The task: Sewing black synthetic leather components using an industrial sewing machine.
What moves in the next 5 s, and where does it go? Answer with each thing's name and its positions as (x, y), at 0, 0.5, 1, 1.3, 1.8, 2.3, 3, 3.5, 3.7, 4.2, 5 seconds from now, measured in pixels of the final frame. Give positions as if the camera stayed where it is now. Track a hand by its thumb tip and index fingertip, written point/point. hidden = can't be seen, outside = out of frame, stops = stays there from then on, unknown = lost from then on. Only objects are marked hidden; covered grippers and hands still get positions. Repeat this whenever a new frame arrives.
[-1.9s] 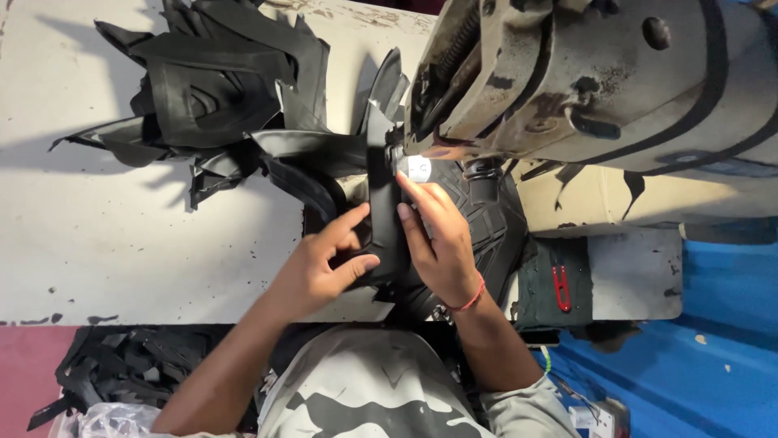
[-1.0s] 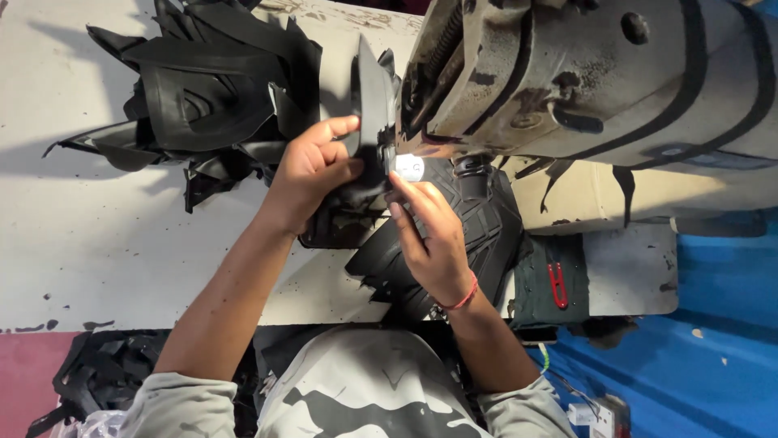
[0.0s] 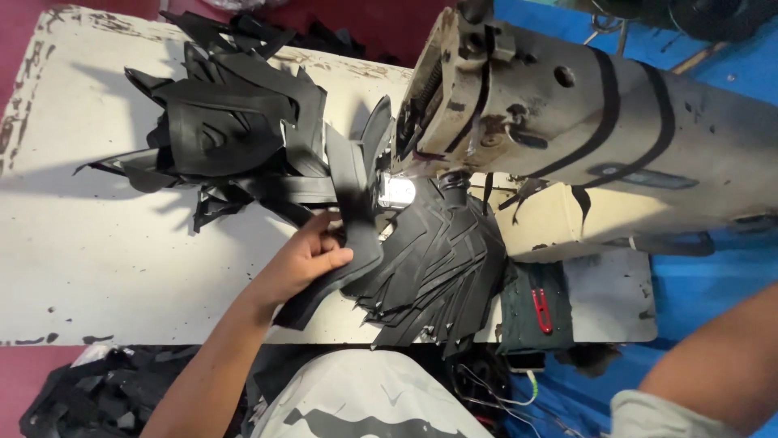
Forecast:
V-shaped black leather piece: (362, 246) (352, 280) stops
metal bobbin cover plate: (400, 191) (390, 196) (391, 191) (399, 197) (412, 188) (426, 194) (442, 200) (466, 251) stops
small round metal bobbin case: hidden hidden hidden hidden (394, 194) (394, 194) (420, 261) (436, 302) (451, 335) (461, 334) (484, 305)
left hand: (346, 252)/(352, 214) (342, 301)/(339, 287) (326, 279)/(322, 262) (329, 289)/(326, 263) (343, 293)/(341, 282) (388, 230)/(388, 219) (418, 201)/(414, 188) (458, 316)/(454, 298) (471, 349)/(466, 331) (477, 350)/(471, 330) (502, 291)/(502, 300)
right hand: (741, 235)/(763, 222) (413, 207)/(410, 184) (411, 190)/(412, 194) (419, 207)/(410, 190) (423, 187)/(421, 196) (424, 178)/(422, 185) (468, 207)/(466, 210) (626, 254)/(631, 252) (594, 228)/(610, 213) (646, 232)/(647, 228) (508, 309)/(514, 289)

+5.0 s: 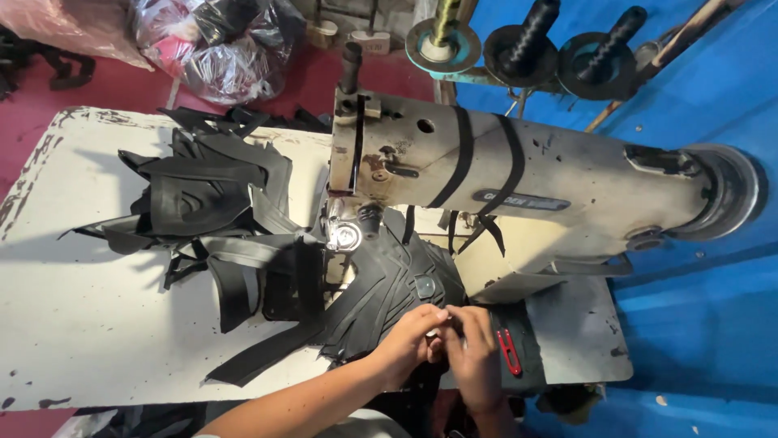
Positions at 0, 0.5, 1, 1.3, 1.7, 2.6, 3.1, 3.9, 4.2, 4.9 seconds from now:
left hand: (441, 311)/(444, 321) (399, 373)/(405, 350) (395, 381)/(401, 352) (395, 382)/(401, 353) (396, 382)/(402, 354) (397, 379)/(403, 351) (399, 378)/(405, 350) (397, 390)/(412, 369) (389, 425)/(409, 417) (418, 394)/(427, 373)
right hand: (445, 327)/(448, 307) (571, 267)/(572, 263) (559, 261)/(555, 257) (554, 259)/(563, 246) (551, 257)/(564, 244) (550, 260)/(557, 250) (543, 262)/(560, 246) (581, 277)/(588, 271) (603, 285)/(587, 281) (581, 249)/(583, 242)

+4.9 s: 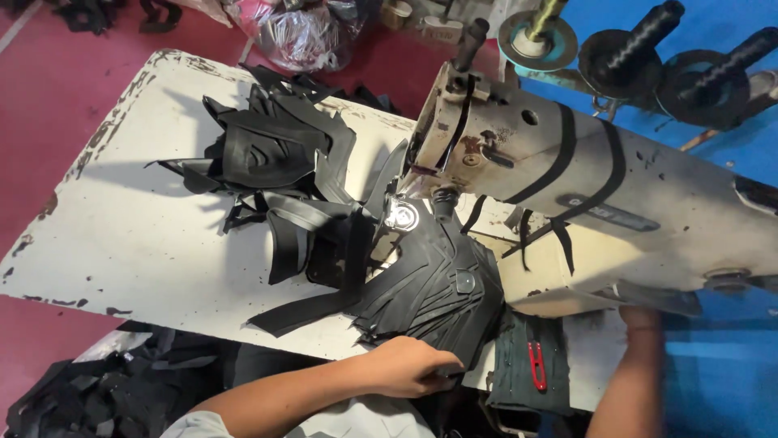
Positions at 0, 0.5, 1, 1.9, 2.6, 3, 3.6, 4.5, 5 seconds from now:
left hand: (447, 388)/(458, 370) (423, 426)/(444, 428) (407, 417)/(424, 400) (398, 387)/(407, 376) (344, 303)/(352, 306) (322, 240)/(329, 257) (312, 229)/(322, 234) (369, 242)/(377, 224) (407, 286)/(395, 280)
right hand: (622, 285)/(625, 278) (614, 269)/(618, 261) (595, 246)/(600, 237) (582, 224)/(592, 212) (637, 289)/(652, 280) (539, 302)/(544, 294) (391, 235)/(396, 226) (378, 271)/(377, 272) (406, 232)/(398, 241)

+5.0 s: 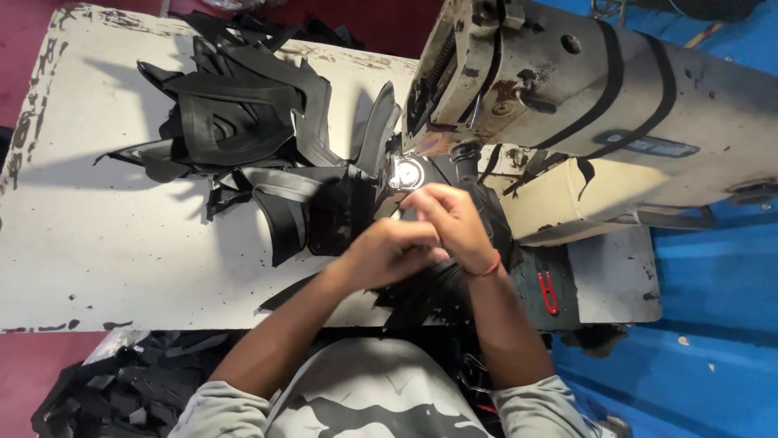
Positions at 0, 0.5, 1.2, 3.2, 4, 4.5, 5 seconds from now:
gray sewing machine reverse lever: (677, 219) (677, 219) (677, 219) (677, 219) (696, 219) (689, 220) (689, 220)
left hand: (439, 254)/(423, 248) (410, 222)/(414, 198) (396, 186)/(364, 206) (410, 209)/(389, 178) (394, 210)/(389, 207) (397, 234)/(395, 230) (400, 246)/(400, 228)
right hand: (424, 193)/(415, 204) (426, 232)/(421, 237) (416, 213)/(422, 214) (754, 143)/(758, 129) (715, 203)/(728, 190) (510, 224)/(523, 210) (421, 190)/(422, 188)

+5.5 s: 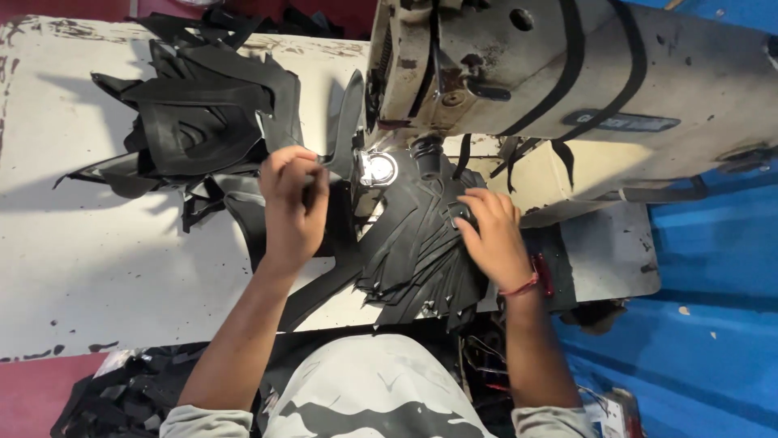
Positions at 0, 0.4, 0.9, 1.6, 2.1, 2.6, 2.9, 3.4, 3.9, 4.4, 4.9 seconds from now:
V-shaped black leather piece: (345, 259) (345, 259) (345, 259) (345, 259) (348, 254) (352, 248) (348, 218) (360, 245) (361, 242) (352, 234) (355, 234)
metal bobbin cover plate: (459, 213) (458, 217) (449, 158) (384, 166) (373, 173) stops
gray sewing machine reverse lever: (669, 192) (669, 192) (669, 192) (669, 192) (669, 192) (669, 192) (669, 192) (669, 192) (669, 192) (669, 192) (635, 202)
left hand: (328, 175)/(323, 177) (320, 146)/(316, 146) (282, 130)/(284, 133) (306, 220)/(299, 213) (330, 227)/(318, 236) (337, 194)/(348, 180) (340, 170)/(346, 172) (346, 188)/(357, 172) (351, 187)/(360, 164) (342, 201)/(338, 164) (346, 208)/(343, 165)
right hand: (453, 223)/(457, 203) (463, 230)/(461, 212) (448, 161)/(440, 157) (390, 152)/(386, 148) (369, 230)/(359, 210) (381, 186)/(383, 175) (380, 181)/(383, 175) (382, 181)/(385, 175) (384, 178)/(389, 174) (497, 210)/(515, 199) (584, 210)/(618, 195)

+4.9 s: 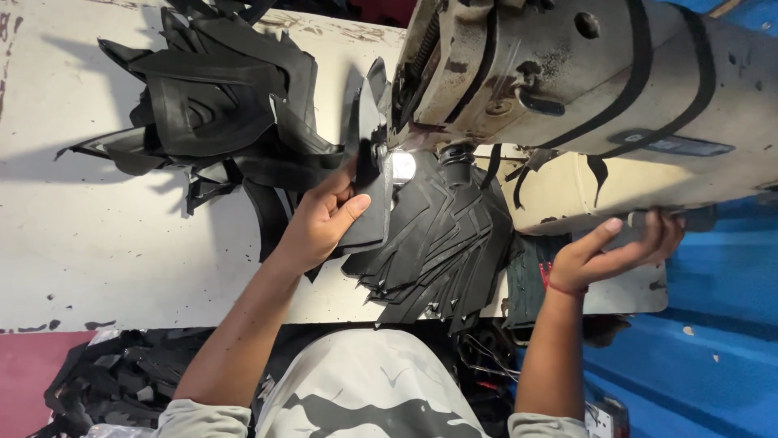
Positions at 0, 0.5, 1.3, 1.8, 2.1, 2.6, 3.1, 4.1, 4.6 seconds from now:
V-shaped black leather piece: (371, 227) (373, 224) (365, 177) (365, 169) (364, 171) (364, 163) (367, 120) (324, 162) (324, 162)
V-shaped black leather piece: hidden hidden hidden hidden hidden hidden hidden (410, 224) (393, 237)
gray sewing machine reverse lever: (675, 220) (692, 215) stops
left hand: (366, 201)/(366, 154) (357, 227)/(362, 181) (349, 171)/(353, 136) (350, 176)/(354, 160) (357, 192)/(346, 175) (361, 213)/(352, 186) (365, 232)/(357, 202) (389, 257)/(386, 232) (365, 226)/(355, 175)
right hand: (616, 223)/(654, 210) (394, 226)/(402, 185) (391, 208)/(384, 172) (381, 246)/(375, 221) (393, 226)/(394, 190) (384, 212)/(384, 174) (390, 205)/(385, 173) (424, 222)/(432, 198) (396, 248)/(417, 199)

